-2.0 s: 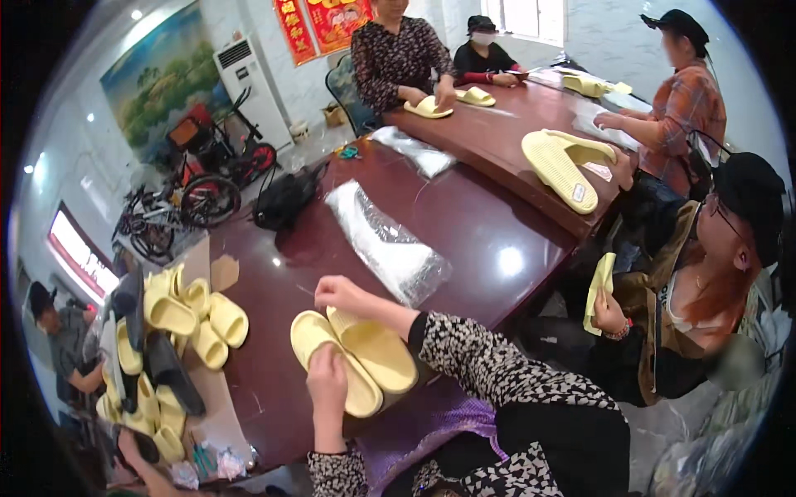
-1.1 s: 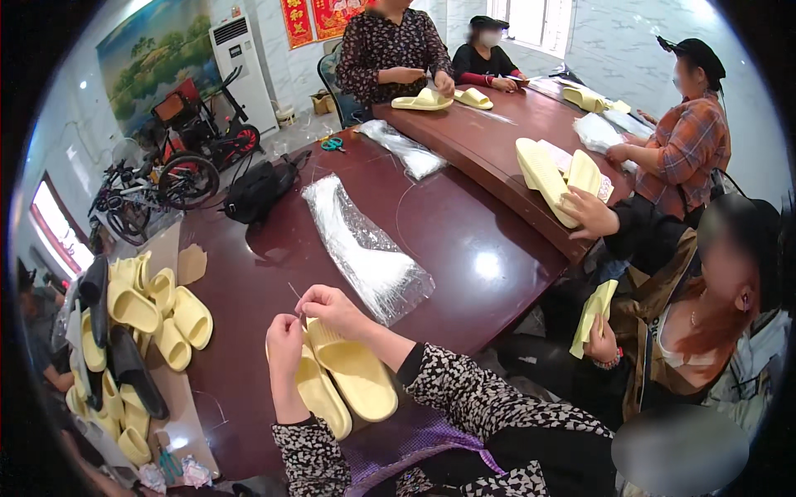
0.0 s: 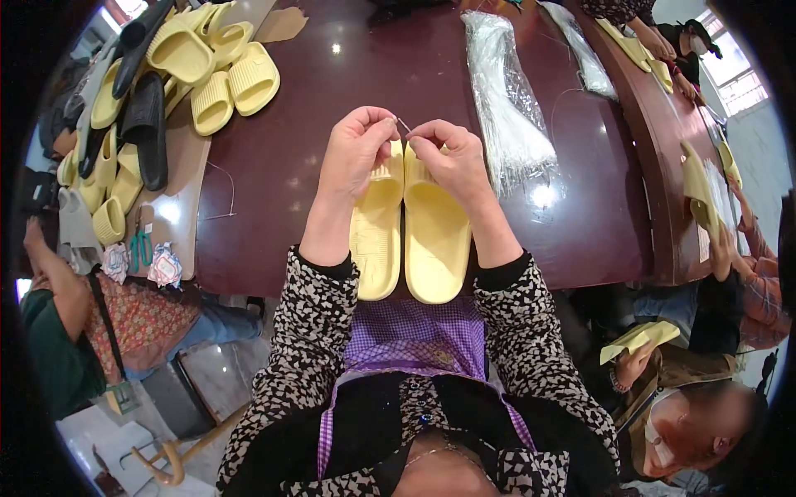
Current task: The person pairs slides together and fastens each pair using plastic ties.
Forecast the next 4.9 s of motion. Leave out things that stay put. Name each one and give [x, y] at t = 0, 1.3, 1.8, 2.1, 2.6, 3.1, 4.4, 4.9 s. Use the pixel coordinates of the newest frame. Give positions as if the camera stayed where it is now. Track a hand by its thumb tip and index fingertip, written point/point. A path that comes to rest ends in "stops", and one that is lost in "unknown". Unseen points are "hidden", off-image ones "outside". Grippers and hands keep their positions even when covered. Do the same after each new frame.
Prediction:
yellow slide sandal: [377, 221] [377, 221] [377, 221] [377, 221] [368, 201] [587, 130] [638, 92] hidden
yellow slide sandal: [437, 221] [437, 221] [437, 221] [437, 221] [433, 208] [636, 166] [664, 116] hidden
thin plastic tie: [403, 125] [403, 128] [406, 133] [410, 104] [403, 135] hidden hidden hidden
thin plastic tie: hidden hidden hidden hidden hidden hidden [541, 174] [516, 200]
left hand: [390, 121]/[393, 120] [396, 127]/[397, 126] [399, 130]/[401, 130] [371, 108]/[375, 99] [309, 101]/[310, 92] [318, 102]/[323, 96] [376, 93]/[381, 90] [503, 183]/[511, 176]
right hand: [417, 139]/[412, 135] [420, 136]/[415, 134] [416, 136]/[412, 135] [446, 116]/[443, 112] [401, 191]/[417, 199] [622, 129]/[626, 142] [538, 188]/[540, 191] [529, 207]/[523, 218]

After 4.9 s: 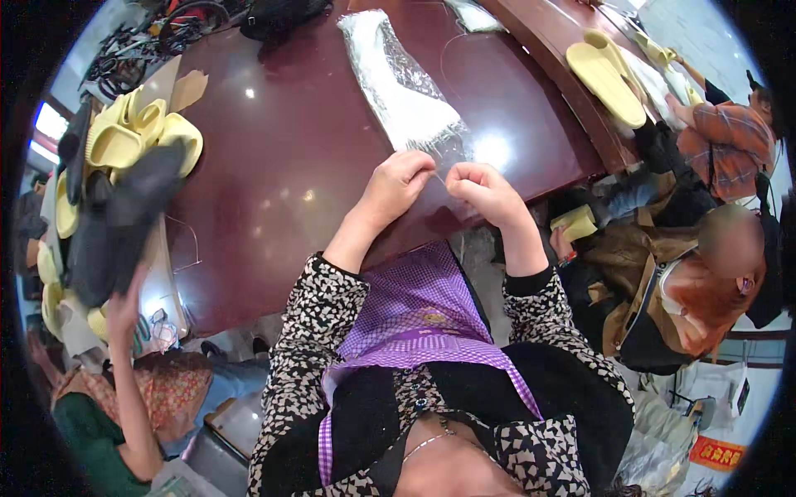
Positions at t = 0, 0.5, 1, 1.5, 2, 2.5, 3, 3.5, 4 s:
black slide sandal: hidden [218, 218] [218, 218] [218, 218] [227, 198] [236, 196] [293, 225] [308, 211] [308, 211]
black slide sandal: hidden [261, 209] [261, 209] [261, 209] [273, 186] [303, 171] [393, 193] [385, 191] [385, 191]
thin plastic tie: [440, 179] [448, 209] [379, 320] [271, 279] [321, 153] [346, 144] [374, 113] [378, 77] [320, 137]
left hand: [425, 167]/[431, 158] [443, 218]/[446, 216] [354, 328]/[356, 326] [300, 292]/[303, 286] [197, 208]/[159, 211] [225, 215]/[173, 214] [274, 238]/[255, 188] [392, 210]/[392, 186] [413, 216]/[414, 209]
right hand: [453, 183]/[451, 193] [441, 128]/[423, 108] [459, 113]/[440, 98] [358, 258]/[334, 241] [311, 163]/[308, 157] [334, 154]/[337, 142] [397, 133]/[388, 125] [401, 105]/[367, 124] [370, 168]/[345, 179]

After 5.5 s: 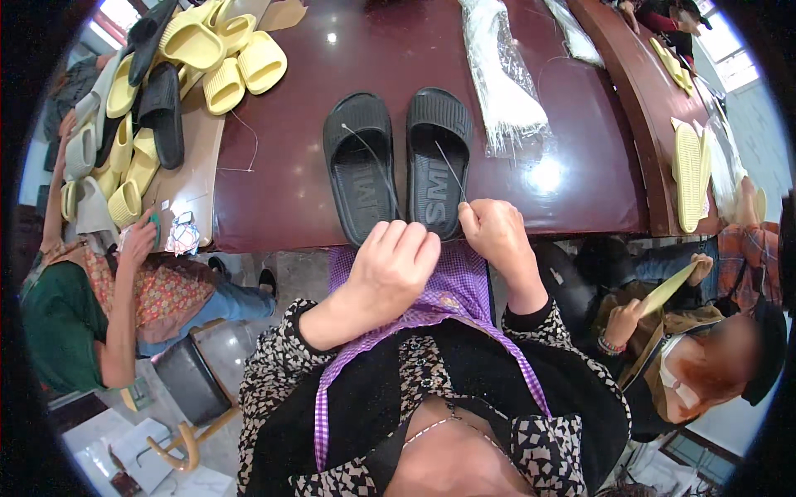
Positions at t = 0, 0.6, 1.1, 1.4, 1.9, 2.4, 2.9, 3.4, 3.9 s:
black slide sandal: [361, 168] [362, 164] [368, 179] [373, 187] [375, 190] [392, 202] [406, 233] stops
black slide sandal: [438, 164] [443, 174] [458, 229] stops
thin plastic tie: [429, 224] [436, 170] [450, 170] [446, 167] [426, 138] [399, 102] [425, 103] [439, 107] [426, 119]
left hand: [425, 263]/[433, 240] [411, 186]/[406, 186] [413, 193]/[410, 192] [416, 199]/[415, 195] [417, 200]/[420, 193] [409, 192]/[415, 178] [417, 108]/[424, 103] [425, 117]/[425, 118] [414, 118]/[417, 118]
right hand: [465, 204]/[476, 220] [461, 162]/[473, 175] [482, 121]/[494, 132] [473, 117]/[483, 120] [385, 114]/[388, 106] [396, 98]/[397, 96] [431, 113]/[431, 112] [453, 108]/[449, 109] [441, 128]/[438, 125]

